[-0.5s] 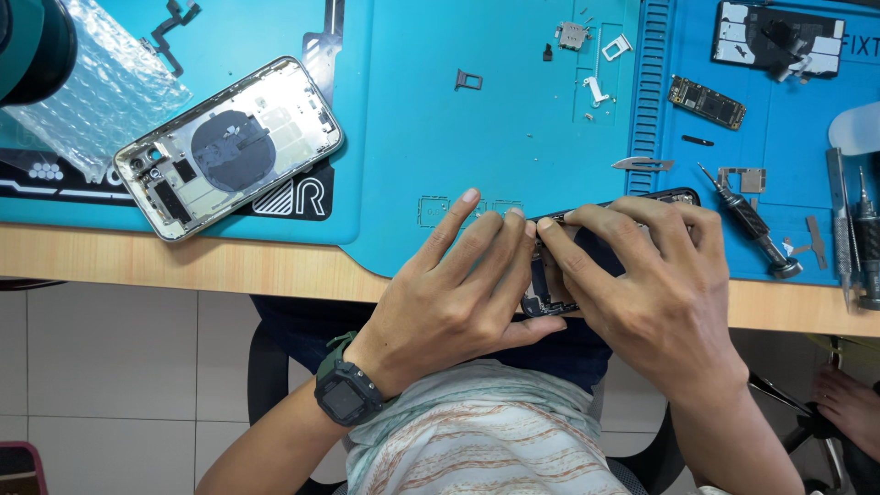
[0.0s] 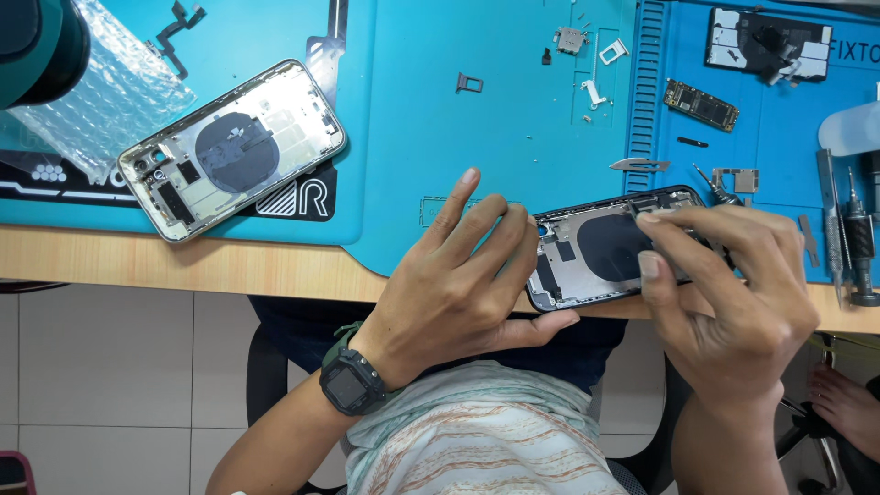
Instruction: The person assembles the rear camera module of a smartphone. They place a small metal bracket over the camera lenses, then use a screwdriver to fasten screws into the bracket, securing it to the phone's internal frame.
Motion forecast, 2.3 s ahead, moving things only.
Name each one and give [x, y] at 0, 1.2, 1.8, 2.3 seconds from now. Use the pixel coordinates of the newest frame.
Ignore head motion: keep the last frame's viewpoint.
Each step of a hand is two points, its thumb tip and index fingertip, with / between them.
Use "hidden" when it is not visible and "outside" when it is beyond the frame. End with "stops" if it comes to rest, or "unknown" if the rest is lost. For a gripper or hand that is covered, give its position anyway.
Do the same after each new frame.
black precision screwdriver: [729, 203] [729, 203] [729, 203] [751, 224]
left hand: [583, 322]/[529, 233] [581, 338]/[531, 232] [484, 208]/[506, 187] [477, 133]/[570, 81]
right hand: [649, 243]/[647, 222] [689, 251]/[692, 222] [812, 257]/[829, 245] [731, 212]/[745, 195]

